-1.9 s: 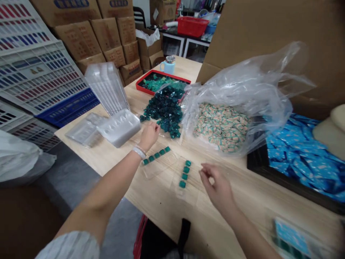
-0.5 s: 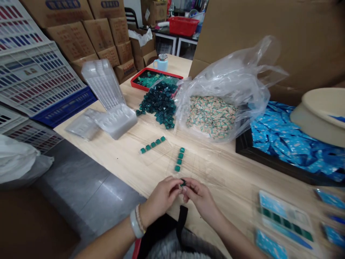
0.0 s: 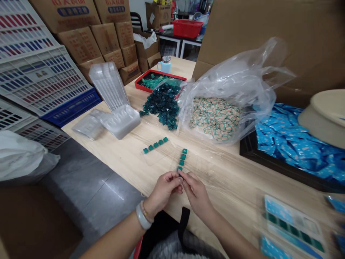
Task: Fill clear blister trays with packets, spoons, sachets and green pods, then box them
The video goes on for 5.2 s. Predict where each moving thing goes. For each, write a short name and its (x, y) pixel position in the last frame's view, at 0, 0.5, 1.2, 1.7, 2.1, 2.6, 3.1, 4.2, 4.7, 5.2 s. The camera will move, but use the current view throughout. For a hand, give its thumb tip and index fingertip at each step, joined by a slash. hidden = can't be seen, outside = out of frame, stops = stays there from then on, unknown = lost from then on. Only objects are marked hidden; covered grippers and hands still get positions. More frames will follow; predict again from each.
clear blister tray with green pods: (184, 161) (184, 161) (180, 165) (180, 166) (172, 167) (272, 238) outside hidden outside outside
clear blister tray with green pods: (156, 146) (156, 146) (156, 146) (156, 146) (156, 146) (156, 146) hidden (160, 153) (186, 163) outside
green pod: (180, 178) (177, 176) (176, 177) (174, 177) (166, 176) hidden hidden hidden hidden hidden
left hand: (183, 178)/(182, 182) (171, 180)/(174, 178) (171, 181)/(172, 184) (167, 180)/(169, 182) (167, 183)/(171, 170) (288, 243)/(285, 234) outside (156, 168)/(151, 164) unknown
right hand: (183, 182)/(176, 173) (179, 178)/(176, 176) (177, 177)/(176, 173) (178, 188)/(179, 171) (184, 177)/(178, 170) outside/(323, 254) outside (190, 182)/(186, 171) (184, 169)/(179, 167) outside

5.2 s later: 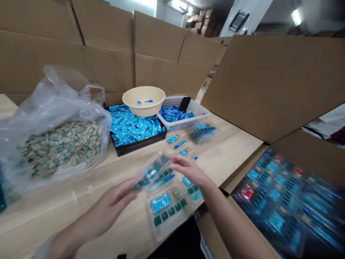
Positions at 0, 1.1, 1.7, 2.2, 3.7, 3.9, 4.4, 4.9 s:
clear blister tray with green pods: (154, 173) (188, 155) (187, 158) (180, 162) hidden hidden hidden hidden
clear blister tray: hidden hidden hidden (113, 199) hidden hidden hidden (86, 240)
right hand: (168, 167)/(165, 163) (196, 152)/(196, 155) (191, 155)/(190, 150) (134, 174)/(130, 170) outside outside outside outside

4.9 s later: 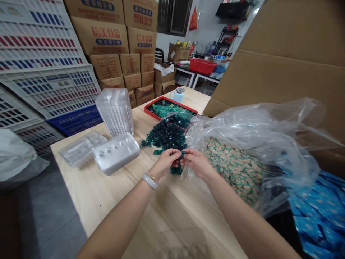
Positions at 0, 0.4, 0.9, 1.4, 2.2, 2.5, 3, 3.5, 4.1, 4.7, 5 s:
handful of green pods: (180, 155) (176, 155) hidden hidden (190, 186) (191, 191) (182, 178) (181, 203) outside outside outside
left hand: (182, 153)/(181, 154) (181, 151)/(179, 152) (175, 140)/(174, 142) (187, 154)/(188, 157) (195, 183)/(195, 182) (192, 190)/(196, 183) (181, 181)/(187, 180) (188, 203)/(185, 203) outside/(193, 247) outside outside
right hand: (182, 156)/(183, 153) (192, 149)/(192, 147) (185, 154)/(182, 149) (187, 157)/(184, 154) (193, 183)/(189, 185) (196, 190)/(194, 194) (194, 186)/(196, 192) (189, 186)/(184, 187) outside/(204, 257) outside outside

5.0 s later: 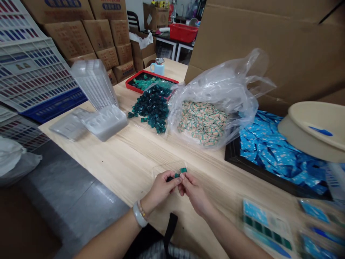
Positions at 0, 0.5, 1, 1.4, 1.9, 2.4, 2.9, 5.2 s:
clear blister tray: (171, 176) (171, 176) (171, 176) (171, 176) (178, 181) (180, 183) (179, 180) (179, 180)
handful of green pods: (173, 177) (166, 176) (167, 173) (167, 176) (177, 176) (181, 178) (181, 174) hidden
left hand: (182, 179)/(179, 183) (169, 175)/(172, 172) (167, 171)/(169, 170) (168, 169)/(168, 177) (177, 176)/(173, 177) (179, 183)/(179, 177) (143, 122)/(146, 119) unknown
right hand: (181, 176)/(178, 180) (179, 175)/(176, 173) (176, 176)/(173, 174) (172, 175)/(167, 175) (183, 171)/(178, 168) (184, 181)/(180, 173) (160, 136)/(158, 133) unknown

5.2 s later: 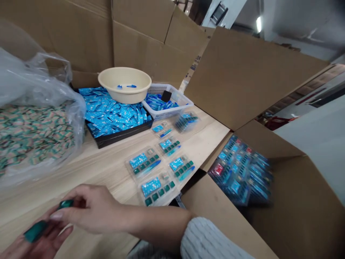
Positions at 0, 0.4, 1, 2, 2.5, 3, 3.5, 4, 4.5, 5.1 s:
clear blister tray: outside outside outside outside (18, 258) (20, 236) (22, 235) (38, 236) outside outside
handful of green pods: hidden (22, 248) outside outside (28, 247) (20, 232) (23, 230) (38, 231) outside outside

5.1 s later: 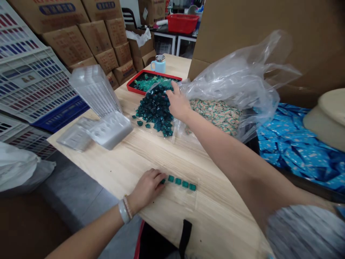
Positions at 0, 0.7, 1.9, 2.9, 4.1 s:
clear blister tray: (178, 183) (179, 180) (194, 194) outside outside
handful of green pods: (178, 181) (177, 179) (192, 189) outside outside
left hand: (163, 185)/(167, 178) (170, 171)/(167, 170) (170, 124)/(170, 114) outside outside
right hand: (171, 102)/(166, 99) (166, 179)/(164, 174) (187, 216)/(189, 214) outside outside

